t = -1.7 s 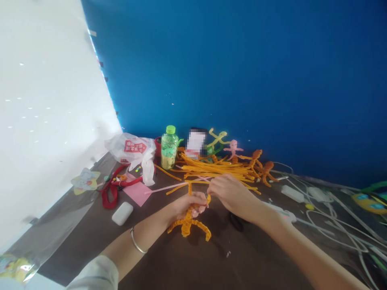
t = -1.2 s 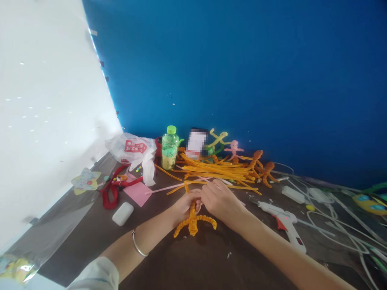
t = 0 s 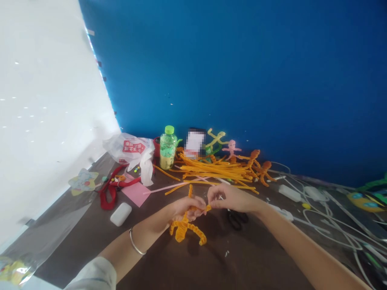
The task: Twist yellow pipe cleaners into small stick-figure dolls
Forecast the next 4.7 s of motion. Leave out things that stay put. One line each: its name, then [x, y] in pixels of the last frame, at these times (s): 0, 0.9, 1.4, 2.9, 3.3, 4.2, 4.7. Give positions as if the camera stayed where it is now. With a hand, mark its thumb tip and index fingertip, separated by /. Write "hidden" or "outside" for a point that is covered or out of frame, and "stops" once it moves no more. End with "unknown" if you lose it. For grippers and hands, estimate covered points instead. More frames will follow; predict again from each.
yellow-orange pipe cleaner doll: [184, 223] [189, 222] [189, 223] [191, 219] [192, 221] stops
left hand: [205, 207]/[204, 212] [211, 203]/[204, 208] [207, 203]/[206, 207] [212, 201]/[206, 206] [212, 203]/[207, 208] [211, 204]/[207, 208] [214, 205]/[211, 207]

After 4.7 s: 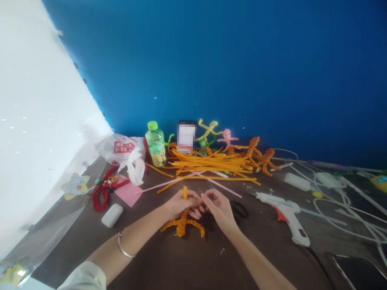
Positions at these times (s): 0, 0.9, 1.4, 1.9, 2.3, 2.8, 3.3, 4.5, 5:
yellow-orange pipe cleaner doll: [183, 221] [189, 194] [203, 188] [198, 183] [196, 179] [208, 186] [221, 183] hidden [293, 158]
left hand: [204, 200]/[202, 203] [179, 173]/[181, 175] [173, 169]/[187, 172] [194, 195]/[190, 190] [194, 199]/[201, 184] [193, 192]/[196, 192] [198, 197]/[203, 192] [189, 192]/[191, 179] [188, 192]/[191, 179]
right hand: [201, 194]/[204, 199] [207, 192]/[203, 190] [213, 189]/[215, 184] [220, 186]/[215, 183] [217, 191]/[208, 187] [212, 190]/[213, 186] [230, 182]/[232, 173] unknown

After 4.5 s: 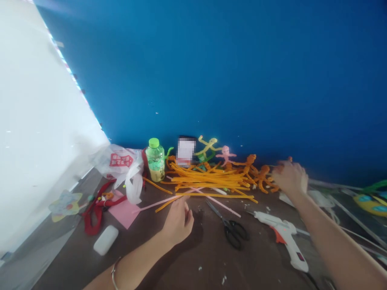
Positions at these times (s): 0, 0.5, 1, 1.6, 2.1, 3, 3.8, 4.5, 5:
pink pipe cleaner doll: [226, 155] [227, 153] [214, 172] [193, 204] [192, 205] [258, 190] [273, 170] [192, 203] [185, 202]
left hand: [189, 212]/[191, 199] [188, 213]/[191, 199] [186, 206]/[188, 197] [194, 209]/[194, 205] [194, 211]/[191, 202] [189, 210]/[186, 206] [183, 208]/[188, 210] [198, 210]/[198, 204] [191, 201]/[197, 199]

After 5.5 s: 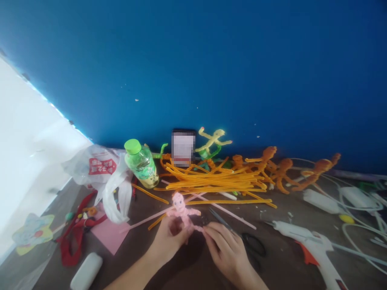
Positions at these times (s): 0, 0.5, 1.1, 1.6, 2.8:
pink pipe cleaner doll: [182, 212] [184, 208] [193, 212] [199, 215] [195, 214]
left hand: [194, 224]/[191, 231] [190, 222]/[192, 219] [196, 231]/[202, 218] [188, 226]/[189, 204] [185, 217]/[190, 212]
right hand: [207, 233]/[201, 229] [213, 231]/[206, 229] [223, 222]/[215, 213] [211, 221]/[208, 216] [211, 221]/[210, 220]

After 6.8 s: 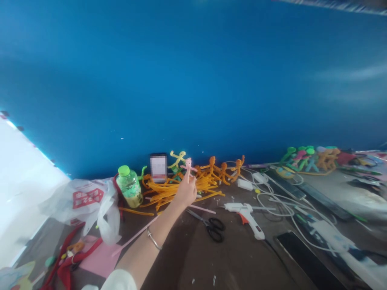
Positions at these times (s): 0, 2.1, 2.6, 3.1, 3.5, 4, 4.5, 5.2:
pink pipe cleaner doll: [189, 168] [184, 171] [185, 169] [189, 172] [183, 175] [180, 177] [182, 178] [177, 177]

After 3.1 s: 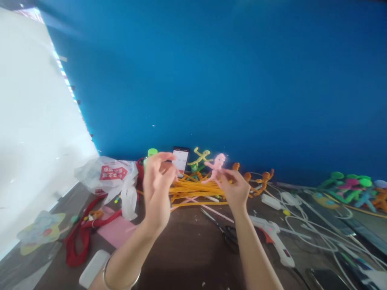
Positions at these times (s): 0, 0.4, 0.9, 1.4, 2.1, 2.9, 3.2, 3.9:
pink pipe cleaner doll: [216, 168] [214, 166] [210, 167] [211, 169] [208, 166] [214, 175] [218, 168] hidden
left hand: [173, 168]/[175, 155] [207, 182]/[203, 172] [204, 182]/[206, 183] [198, 184]/[206, 182] [200, 179]/[204, 178] [191, 183]/[197, 177] [181, 185]/[184, 181] [179, 189]/[183, 186]
right hand: [221, 171]/[221, 169] [218, 173]/[218, 173] [215, 179]/[211, 179] [212, 183]/[207, 179] [208, 183]/[205, 180] [219, 169]/[221, 168] [218, 158]/[221, 158] unknown

